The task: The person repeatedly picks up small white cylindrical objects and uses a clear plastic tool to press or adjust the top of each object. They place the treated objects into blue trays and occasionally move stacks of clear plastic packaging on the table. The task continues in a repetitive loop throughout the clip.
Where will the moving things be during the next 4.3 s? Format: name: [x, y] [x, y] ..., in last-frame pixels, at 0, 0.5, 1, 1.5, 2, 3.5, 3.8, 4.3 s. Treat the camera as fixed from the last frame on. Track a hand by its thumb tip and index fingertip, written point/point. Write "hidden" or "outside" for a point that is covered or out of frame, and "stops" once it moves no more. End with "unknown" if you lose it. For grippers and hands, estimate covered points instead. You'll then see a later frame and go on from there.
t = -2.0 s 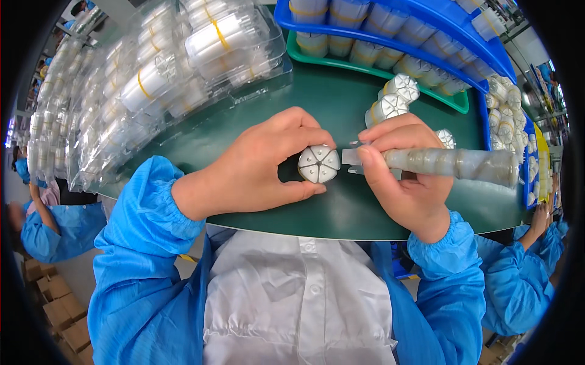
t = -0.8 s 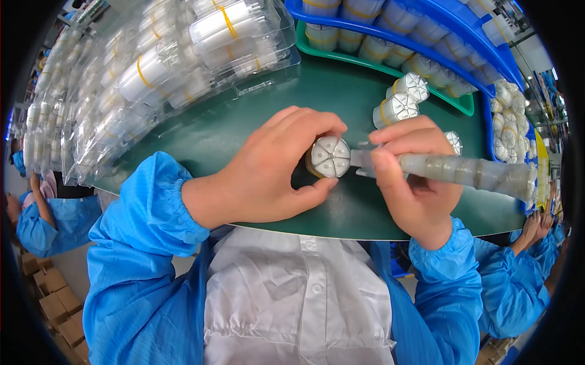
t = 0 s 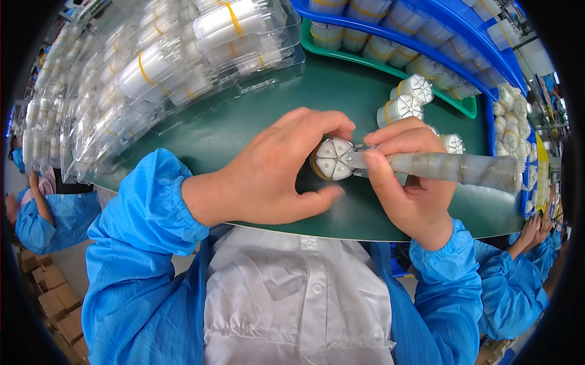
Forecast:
clear plastic tool with taped handle: [435, 167] [440, 168] [423, 182] [393, 201] [390, 211] [442, 164] [432, 160] [432, 173]
white cylindrical bundle with yellow band: [333, 160] [336, 161] [242, 134] [101, 107] [106, 102] [99, 111] stops
white cylindrical bundle with yellow band: [399, 110] [399, 110] [399, 110] [399, 110] [399, 110] [336, 163] stops
left hand: [321, 175]/[348, 122] [324, 183]/[349, 128] [227, 160]/[207, 92] [98, 105]/[89, 77] [90, 112]/[92, 98] [329, 184]/[352, 142] [322, 171]/[342, 125] [325, 176]/[345, 121]
right hand: [362, 154]/[377, 161] [368, 153]/[382, 162] [363, 165]/[377, 161] [336, 182]/[349, 179] [338, 191]/[351, 189] [367, 148]/[387, 159] [358, 153]/[374, 157] [359, 155]/[375, 159]

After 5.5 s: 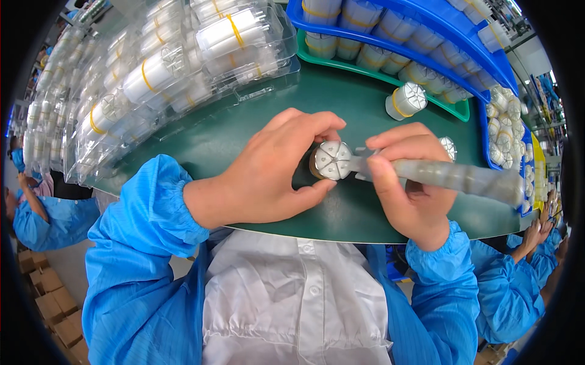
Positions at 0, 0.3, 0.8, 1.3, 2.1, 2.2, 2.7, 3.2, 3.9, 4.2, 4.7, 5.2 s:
clear plastic tool with taped handle: [435, 174] [429, 174] [393, 207] [383, 204] [455, 206] [461, 180] [425, 138] [368, 94] [324, 118] [310, 121] [423, 127] [441, 160]
white cylindrical bundle with yellow band: [331, 161] [335, 165] [93, 149] [70, 149] hidden hidden hidden hidden hidden hidden hidden [75, 148]
white cylindrical bundle with yellow band: [410, 152] [410, 152] [410, 152] [410, 152] [411, 150] [410, 146] [405, 144] [332, 109] [308, 142] [302, 141] [331, 140] [341, 160]
white cylindrical bundle with yellow band: [446, 149] [446, 149] [446, 149] [446, 149] [446, 149] [446, 149] [411, 139] [353, 99] [364, 99] stops
left hand: [316, 180]/[342, 123] [321, 186]/[343, 135] [133, 158]/[90, 117] [68, 150]/[65, 126] [382, 162]/[411, 127] [385, 158]/[411, 124] [382, 153]/[408, 124] [312, 122]/[334, 85] [298, 165]/[302, 121] [292, 159]/[296, 116] [330, 168]/[339, 121] [342, 189]/[354, 138]
right hand: [364, 156]/[378, 166] [360, 158]/[374, 165] [346, 184]/[357, 180] [336, 186]/[348, 182] [429, 196]/[442, 189] [430, 188]/[439, 174] [406, 161]/[410, 126] [350, 120]/[364, 102] [322, 151]/[338, 133] [316, 153]/[329, 140] [368, 141]/[377, 137] [369, 152]/[383, 151]

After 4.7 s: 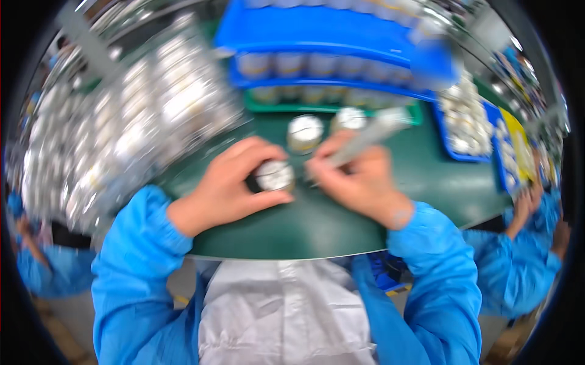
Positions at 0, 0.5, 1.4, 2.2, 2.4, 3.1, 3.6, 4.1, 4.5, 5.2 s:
clear plastic tool with taped handle: [358, 143] [369, 169] [365, 156] [373, 155] [368, 157] [371, 165] [399, 125] [409, 139] [390, 143] [397, 145]
white cylindrical bundle with yellow band: [273, 176] [286, 191] [288, 187] [292, 183] [292, 182] [295, 184] [272, 168] [250, 152] stops
white cylindrical bundle with yellow band: [304, 134] [304, 134] [304, 134] [304, 134] [304, 134] [304, 134] [304, 134] [317, 164] [316, 171] [320, 178]
left hand: [284, 199]/[282, 158] [298, 214]/[295, 170] [294, 202]/[298, 161] [293, 201]/[297, 151] [290, 198]/[299, 148] [296, 206]/[301, 161] [274, 162]/[281, 122] [316, 184]/[319, 145] [322, 192]/[319, 150] [320, 194]/[329, 146]
right hand: [310, 170]/[319, 164] [307, 179]/[316, 176] [309, 173]/[314, 166] [314, 165]/[322, 158] [310, 170]/[317, 161] [315, 169]/[320, 161] [347, 131]/[350, 128] [351, 144]/[356, 140] [337, 153]/[342, 149] [344, 155]/[350, 150]

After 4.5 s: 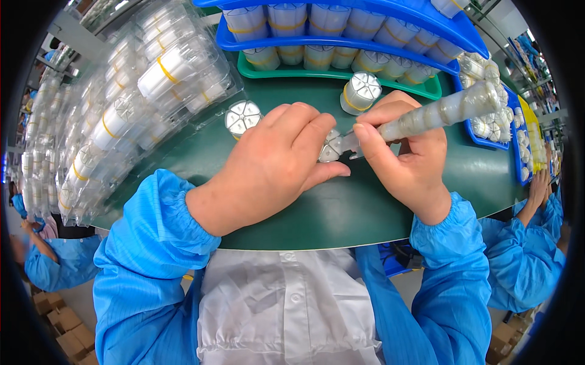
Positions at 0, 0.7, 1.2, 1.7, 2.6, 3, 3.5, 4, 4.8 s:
clear plastic tool with taped handle: [420, 120] [428, 123] [425, 128] [427, 133] [428, 126] [434, 124] [391, 135] [383, 142] [440, 115]
white cylindrical bundle with yellow band: [244, 121] [244, 121] [244, 121] [244, 121] [244, 121] [244, 121] [245, 125] [108, 16] hidden
white cylindrical bundle with yellow band: [329, 147] [333, 155] [333, 154] [337, 155] [344, 158] [327, 186] hidden hidden hidden
left hand: [335, 172]/[333, 122] [332, 174]/[346, 118] [331, 173]/[339, 116] [328, 172]/[340, 112] [340, 186]/[352, 120] [321, 207]/[335, 146] [261, 145]/[245, 91] [130, 25]/[112, 6] [314, 126]/[312, 89]
right hand: [356, 127]/[363, 121] [364, 129]/[372, 124] [361, 132]/[369, 128] [362, 136]/[370, 130] [369, 135]/[375, 128] [373, 128]/[379, 121] [348, 142]/[355, 136] [342, 147]/[351, 143] [380, 104]/[390, 105]

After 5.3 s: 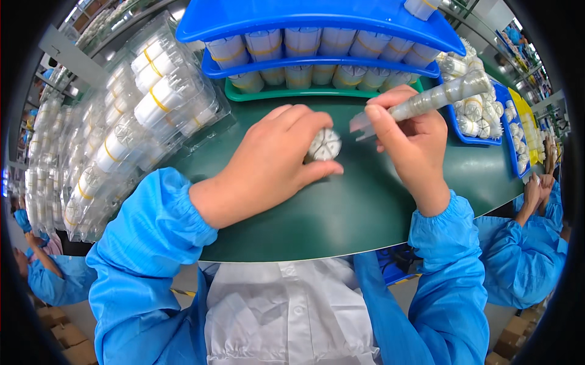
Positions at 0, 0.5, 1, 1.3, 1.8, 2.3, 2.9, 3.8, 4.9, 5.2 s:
clear plastic tool with taped handle: [420, 104] [405, 133] [410, 122] [401, 125] [401, 120] [402, 111] [400, 117] [363, 129] [445, 103] [475, 91]
white cylindrical bundle with yellow band: [323, 146] [321, 152] [323, 156] [321, 155] [322, 152] [325, 150] [327, 152] [271, 122] stops
white cylindrical bundle with yellow band: hidden hidden hidden hidden hidden hidden hidden hidden [373, 26] [355, 102]
left hand: [333, 166]/[327, 121] [331, 176]/[324, 130] [324, 170]/[335, 130] [325, 168]/[332, 125] [322, 168]/[333, 111] [325, 169]/[331, 112] [326, 172]/[331, 117] outside [370, 54]/outside [372, 152]/[375, 108]
right hand: [368, 110]/[371, 108] [339, 139]/[349, 135] [349, 131]/[354, 127] [343, 134]/[348, 131] [345, 132]/[348, 129] [350, 126]/[352, 125] [350, 129]/[352, 125] [332, 142]/[343, 137] [387, 99]/[395, 103] [437, 75]/[437, 78]

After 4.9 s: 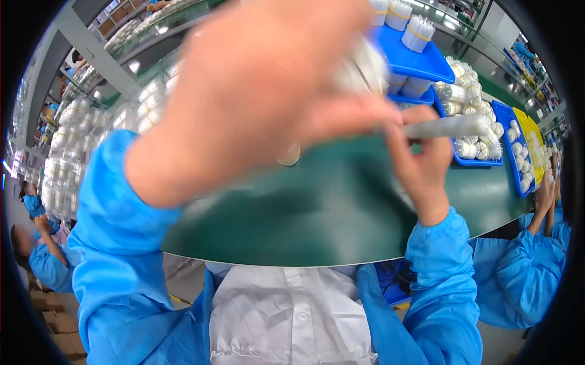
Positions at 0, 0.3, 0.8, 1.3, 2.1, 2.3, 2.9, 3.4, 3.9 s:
clear plastic tool with taped handle: [434, 129] [464, 115] [425, 164] [398, 173] [399, 179] [406, 176] [396, 186] [399, 177] [402, 173]
white cylindrical bundle with yellow band: [358, 71] [350, 131] [339, 183] [327, 201] stops
left hand: [357, 93]/[342, 21] [372, 175]/[375, 136] [341, 201]/[347, 153] [333, 221]/[335, 172] [323, 213]/[331, 169] [325, 216]/[333, 170] [323, 210]/[331, 167] [328, 216]/[336, 169] [327, 219]/[336, 174]
right hand: [383, 128]/[390, 131] [428, 105]/[429, 107] [369, 168]/[376, 164] [342, 185]/[350, 181] [345, 185]/[353, 183] [349, 181]/[358, 177] [340, 185]/[347, 181] [344, 184]/[351, 180] [349, 182]/[354, 178]

